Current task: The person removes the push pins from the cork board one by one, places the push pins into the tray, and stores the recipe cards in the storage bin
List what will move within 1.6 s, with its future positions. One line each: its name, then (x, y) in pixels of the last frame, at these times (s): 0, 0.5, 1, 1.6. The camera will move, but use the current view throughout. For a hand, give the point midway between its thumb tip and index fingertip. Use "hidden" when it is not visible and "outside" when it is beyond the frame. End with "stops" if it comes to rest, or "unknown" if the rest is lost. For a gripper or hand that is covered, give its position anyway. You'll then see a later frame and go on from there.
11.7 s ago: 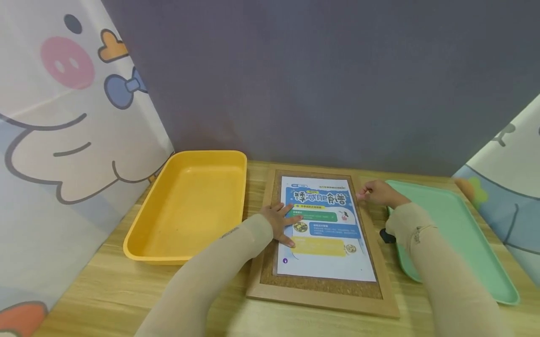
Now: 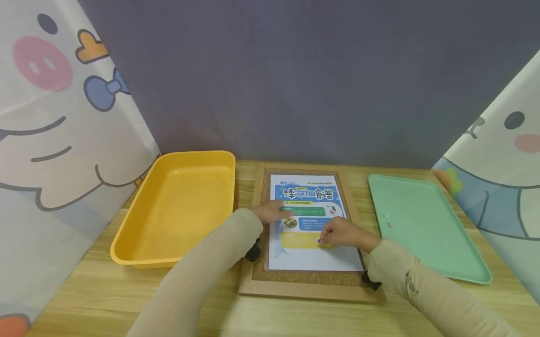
purple push pin: (320, 242) (324, 240) (327, 239) (334, 235)
left hand: (287, 208) (269, 192) (271, 198) (271, 197)
right hand: (322, 248) (327, 246) (330, 246) (338, 242)

